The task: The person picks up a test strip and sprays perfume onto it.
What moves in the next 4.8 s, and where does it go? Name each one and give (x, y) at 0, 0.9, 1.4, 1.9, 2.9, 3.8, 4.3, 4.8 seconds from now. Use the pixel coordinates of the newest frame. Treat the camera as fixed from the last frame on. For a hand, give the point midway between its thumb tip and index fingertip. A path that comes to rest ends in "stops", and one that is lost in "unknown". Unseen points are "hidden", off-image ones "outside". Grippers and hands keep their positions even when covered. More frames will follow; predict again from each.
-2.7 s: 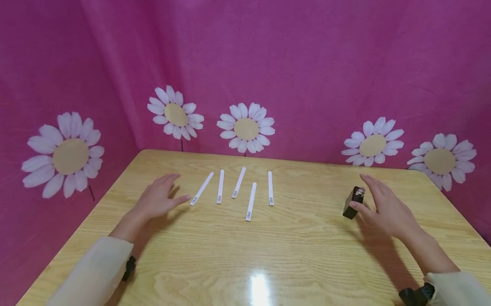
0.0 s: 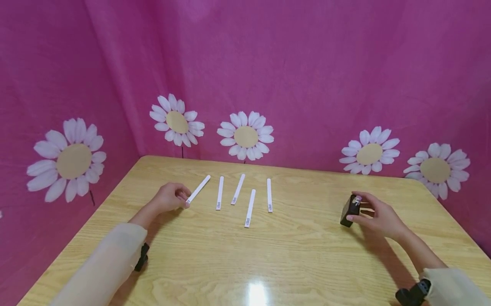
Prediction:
dark perfume bottle: (351, 210) (349, 212) (334, 207) (321, 204) (306, 198) (297, 195) stops
white paper test strip: (198, 190) (200, 184) (211, 186) (220, 187) (240, 190) (243, 192) stops
left hand: (196, 198) (201, 194) (211, 197) (220, 199) (235, 203) (238, 205) stops
right hand: (349, 202) (344, 204) (329, 197) (319, 190) (302, 188) (291, 185) stops

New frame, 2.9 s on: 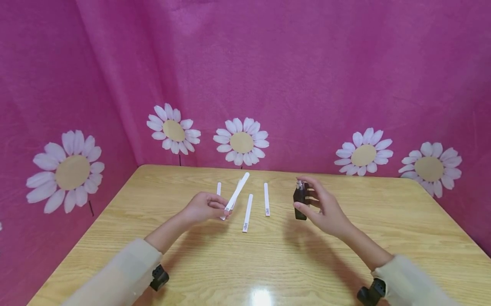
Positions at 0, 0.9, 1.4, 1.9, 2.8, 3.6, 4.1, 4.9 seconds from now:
dark perfume bottle: (301, 200) (291, 197) (291, 201) (290, 199) (292, 199) (315, 203) (321, 206) (325, 211)
white paper test strip: (236, 195) (238, 197) (240, 200) (239, 201) (226, 199) (203, 197) (196, 200) (195, 201)
left hand: (232, 207) (234, 209) (236, 211) (236, 211) (226, 209) (208, 207) (203, 208) (199, 207)
right hand: (297, 190) (286, 187) (285, 191) (285, 190) (288, 189) (311, 192) (317, 195) (319, 199)

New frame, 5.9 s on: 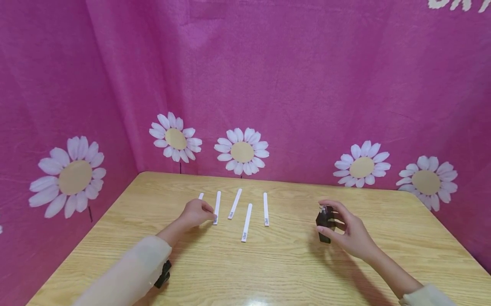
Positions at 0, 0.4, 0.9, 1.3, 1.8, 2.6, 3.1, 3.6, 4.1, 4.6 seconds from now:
dark perfume bottle: (325, 224) (325, 225) (327, 226) (328, 228) (325, 227) (313, 220) (304, 216) (300, 211) stops
white paper test strip: (217, 207) (218, 206) (222, 206) (220, 205) (225, 203) (237, 212) (243, 209) (246, 208) (252, 210) (253, 210)
left hand: (219, 213) (222, 215) (218, 216) (217, 215) (219, 211) (230, 218) (235, 217) (239, 216) (243, 218) (244, 217)
right hand: (319, 212) (319, 214) (320, 215) (322, 216) (320, 216) (306, 210) (298, 206) (293, 201) stops

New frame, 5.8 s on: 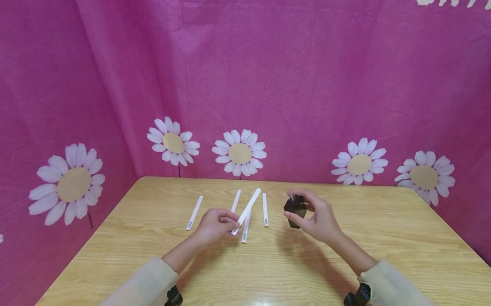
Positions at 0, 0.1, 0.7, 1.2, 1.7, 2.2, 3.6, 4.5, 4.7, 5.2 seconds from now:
dark perfume bottle: (295, 210) (295, 210) (300, 209) (301, 211) (304, 212) (305, 214) (311, 215) stops
white paper test strip: (247, 211) (247, 211) (235, 207) (221, 204) (216, 205) (213, 204) (215, 200) stops
left hand: (243, 219) (243, 220) (234, 215) (223, 211) (220, 208) (216, 208) (239, 206) (233, 215) (234, 216) (235, 218)
right hand: (288, 201) (289, 201) (294, 200) (296, 201) (297, 203) (299, 203) (304, 205) stops

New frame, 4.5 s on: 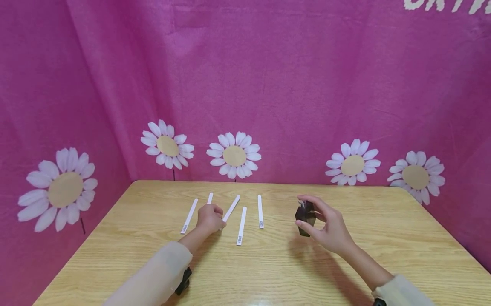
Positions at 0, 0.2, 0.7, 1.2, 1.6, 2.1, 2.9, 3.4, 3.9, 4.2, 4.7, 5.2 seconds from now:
dark perfume bottle: (305, 218) (306, 217) (304, 217) (299, 217) (295, 216) (292, 215) (290, 214) (285, 215) (284, 213) (284, 215) stops
white paper test strip: (230, 210) (230, 210) (233, 212) (228, 214) (229, 215) (233, 215) (234, 216) (237, 217) (238, 220) (237, 221) (227, 222) (220, 221)
left hand: (229, 217) (229, 218) (230, 221) (230, 224) (230, 225) (234, 226) (234, 227) (236, 228) (236, 230) (237, 231) (229, 232) (224, 230)
right hand: (299, 208) (299, 208) (298, 208) (293, 208) (288, 208) (286, 206) (283, 205) stops

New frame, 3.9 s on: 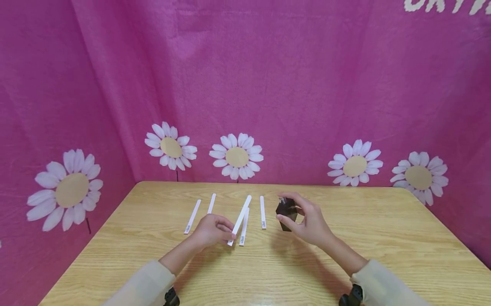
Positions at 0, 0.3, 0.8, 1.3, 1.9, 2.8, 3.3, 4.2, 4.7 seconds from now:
dark perfume bottle: (286, 213) (286, 215) (290, 215) (289, 217) (294, 216) (298, 218) stops
white paper test strip: (240, 219) (239, 221) (230, 222) (223, 220) (226, 211) stops
white paper test strip: (245, 228) (245, 228) (245, 228) (245, 228) (245, 228) (245, 224) (248, 225) (255, 223) (252, 220)
left hand: (239, 230) (240, 231) (232, 232) (227, 230) (230, 225) (247, 232) (246, 232) (250, 232) (252, 230)
right hand: (279, 205) (278, 205) (282, 205) (282, 206) (286, 205) (290, 207) stops

